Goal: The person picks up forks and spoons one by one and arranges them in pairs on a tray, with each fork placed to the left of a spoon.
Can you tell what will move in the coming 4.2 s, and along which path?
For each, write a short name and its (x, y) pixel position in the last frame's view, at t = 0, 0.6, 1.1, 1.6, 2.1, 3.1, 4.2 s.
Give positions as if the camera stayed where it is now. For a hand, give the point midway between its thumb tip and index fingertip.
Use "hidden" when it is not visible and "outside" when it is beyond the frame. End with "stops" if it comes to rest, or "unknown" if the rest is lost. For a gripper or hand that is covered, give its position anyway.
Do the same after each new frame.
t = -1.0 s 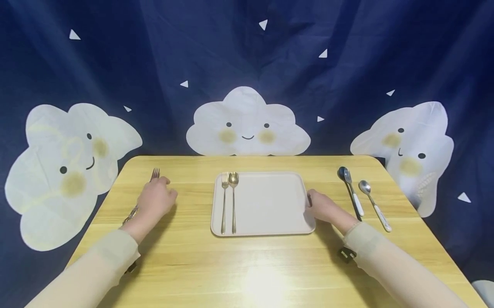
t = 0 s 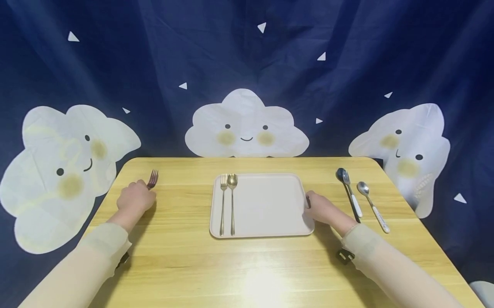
purple ornate fork: (141, 199) (142, 200) (142, 199) hidden hidden (161, 206) (181, 205)

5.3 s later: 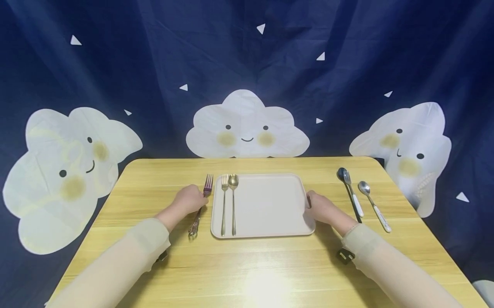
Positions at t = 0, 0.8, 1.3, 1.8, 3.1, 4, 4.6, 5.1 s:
purple ornate fork: (201, 205) (215, 205) (225, 204) (235, 204) (252, 204) stops
left hand: (200, 203) (214, 202) (224, 202) (235, 201) (252, 201) stops

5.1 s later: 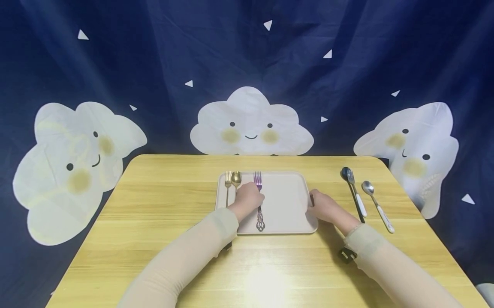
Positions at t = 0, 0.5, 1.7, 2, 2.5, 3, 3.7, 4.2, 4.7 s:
left hand: (257, 199) (257, 199) (247, 200) (232, 196) (213, 197) (212, 201) (213, 208) stops

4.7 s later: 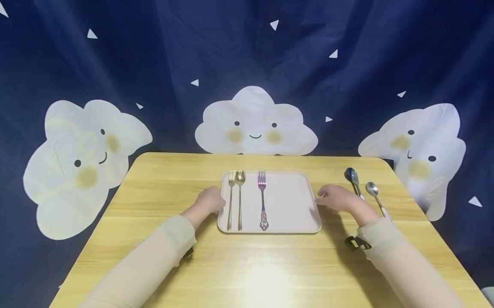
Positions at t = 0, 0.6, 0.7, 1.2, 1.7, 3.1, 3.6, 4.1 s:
dark blue spoon: (356, 190) (356, 190) (356, 190) (356, 190) (356, 194) hidden hidden (343, 197)
right hand: (317, 200) (335, 187) (339, 186) (349, 185) (350, 184) unknown

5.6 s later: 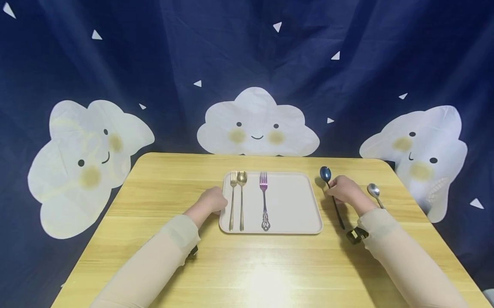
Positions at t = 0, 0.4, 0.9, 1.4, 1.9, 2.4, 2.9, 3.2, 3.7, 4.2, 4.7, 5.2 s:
dark blue spoon: (333, 197) (331, 196) (323, 194) (314, 195) (305, 197) (296, 199) (289, 201) (286, 201) (281, 202) stops
right hand: (329, 191) (326, 190) (318, 188) (309, 189) (301, 192) (293, 193) (285, 197) (282, 198) (278, 198) stops

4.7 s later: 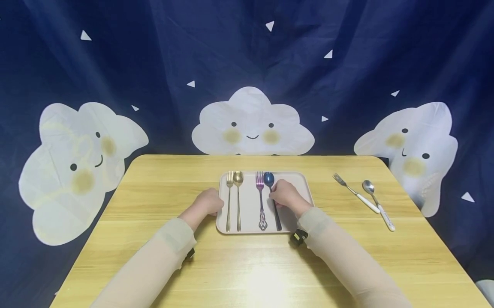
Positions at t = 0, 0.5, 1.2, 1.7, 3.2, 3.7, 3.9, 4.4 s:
right hand: (272, 196) (272, 196) (271, 197) (272, 196) (271, 197) (275, 195) (281, 193) (296, 191)

